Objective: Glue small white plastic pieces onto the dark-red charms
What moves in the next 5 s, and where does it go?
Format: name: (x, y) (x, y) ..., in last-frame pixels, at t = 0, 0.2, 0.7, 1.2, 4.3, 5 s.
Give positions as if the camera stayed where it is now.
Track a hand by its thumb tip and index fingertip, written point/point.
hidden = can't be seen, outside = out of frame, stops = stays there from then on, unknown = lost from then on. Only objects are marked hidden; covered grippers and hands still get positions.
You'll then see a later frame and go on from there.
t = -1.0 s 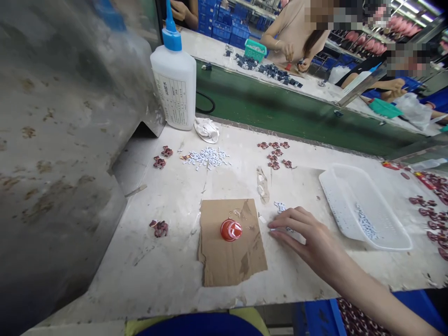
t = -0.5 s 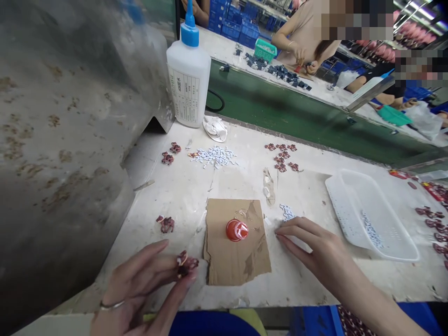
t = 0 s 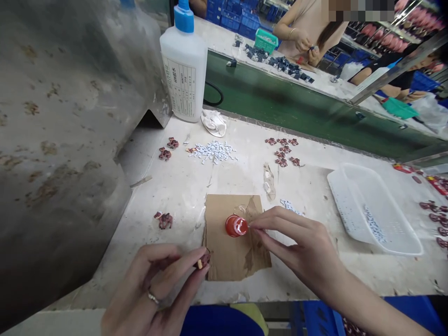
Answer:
dark-red charm: (203, 259) (203, 256) (234, 264) (236, 262) (261, 135) (261, 135)
dark-red charm: hidden hidden hidden hidden (199, 265) (211, 260)
small white plastic piece: (247, 227) (245, 227) (244, 262) hidden hidden hidden
small white plastic piece: hidden hidden hidden hidden (267, 214) (245, 228)
left hand: (192, 265)/(204, 253) (195, 263)/(208, 246) (224, 270)/(232, 262) (229, 273)/(239, 265) (194, 278)/(199, 257) (207, 266)/(220, 248)
right hand: (260, 230)/(248, 232) (259, 230)/(246, 232) (252, 265)/(252, 272) (255, 273)/(241, 269) (275, 218)/(273, 223) (256, 228)/(246, 231)

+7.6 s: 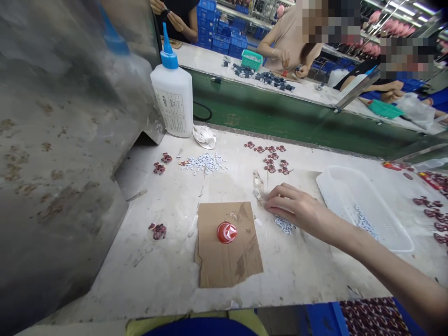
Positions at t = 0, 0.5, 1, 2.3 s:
right hand: (271, 208)/(266, 213) (273, 216)/(271, 213) (272, 218)/(266, 218) (247, 234)/(234, 235)

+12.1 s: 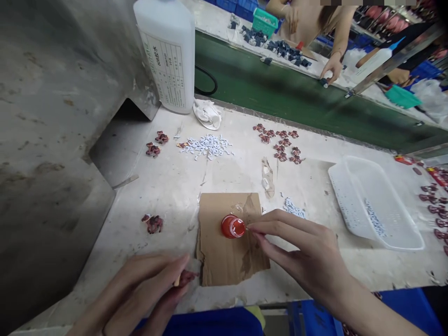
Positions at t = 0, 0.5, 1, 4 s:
small white plastic piece: (246, 229) (245, 232) (235, 267) hidden
right hand: (260, 233)/(248, 235) (259, 238)/(248, 240) (244, 268)/(235, 274) (252, 270)/(250, 285)

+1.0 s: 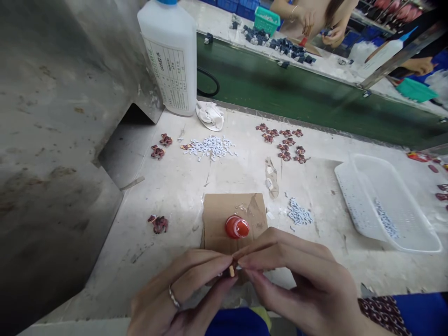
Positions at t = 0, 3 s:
right hand: (248, 268)/(239, 274) (256, 271)/(254, 285)

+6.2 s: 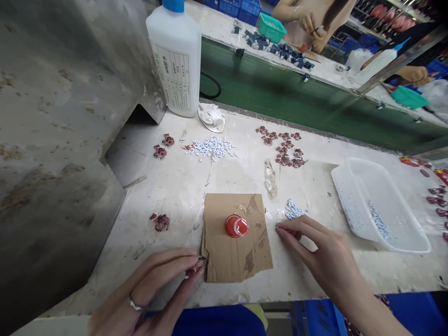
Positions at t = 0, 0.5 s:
small white plastic piece: (277, 226) (247, 228)
right hand: (284, 230)/(280, 233) (261, 232)/(248, 234)

